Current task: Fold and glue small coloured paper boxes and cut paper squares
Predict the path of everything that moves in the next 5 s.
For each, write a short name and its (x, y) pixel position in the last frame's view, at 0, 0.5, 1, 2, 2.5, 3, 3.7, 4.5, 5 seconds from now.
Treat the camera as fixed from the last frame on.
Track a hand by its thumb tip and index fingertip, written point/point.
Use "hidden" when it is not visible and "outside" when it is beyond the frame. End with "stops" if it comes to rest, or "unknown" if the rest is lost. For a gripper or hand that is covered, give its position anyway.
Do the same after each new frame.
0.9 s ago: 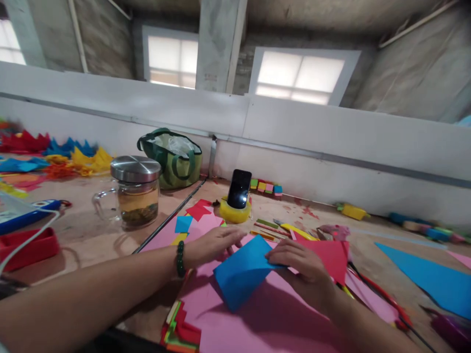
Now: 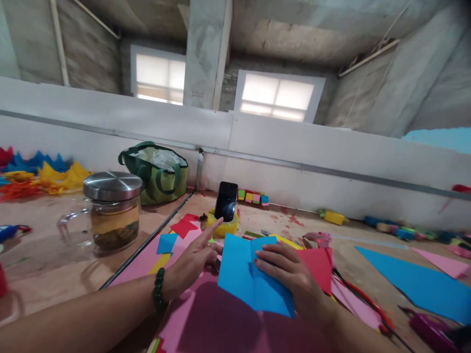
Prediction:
blue creased paper square: (254, 275) (252, 256) (251, 251) (248, 253) (249, 259) (248, 259) (245, 269) (236, 289) (234, 286)
left hand: (220, 257)/(227, 227) (231, 259)/(235, 255) (227, 259)/(235, 247) (230, 246)/(230, 235) (229, 246)/(231, 250) (229, 244)/(230, 251) (224, 260)/(227, 248) (208, 288)/(237, 304) (216, 298)/(234, 317)
right hand: (271, 277)/(255, 263) (268, 263)/(262, 255) (276, 260)/(270, 243) (270, 261)/(274, 249) (268, 256)/(270, 252) (270, 255)/(272, 248) (260, 262)/(262, 252) (262, 295)/(238, 303) (251, 309)/(234, 318)

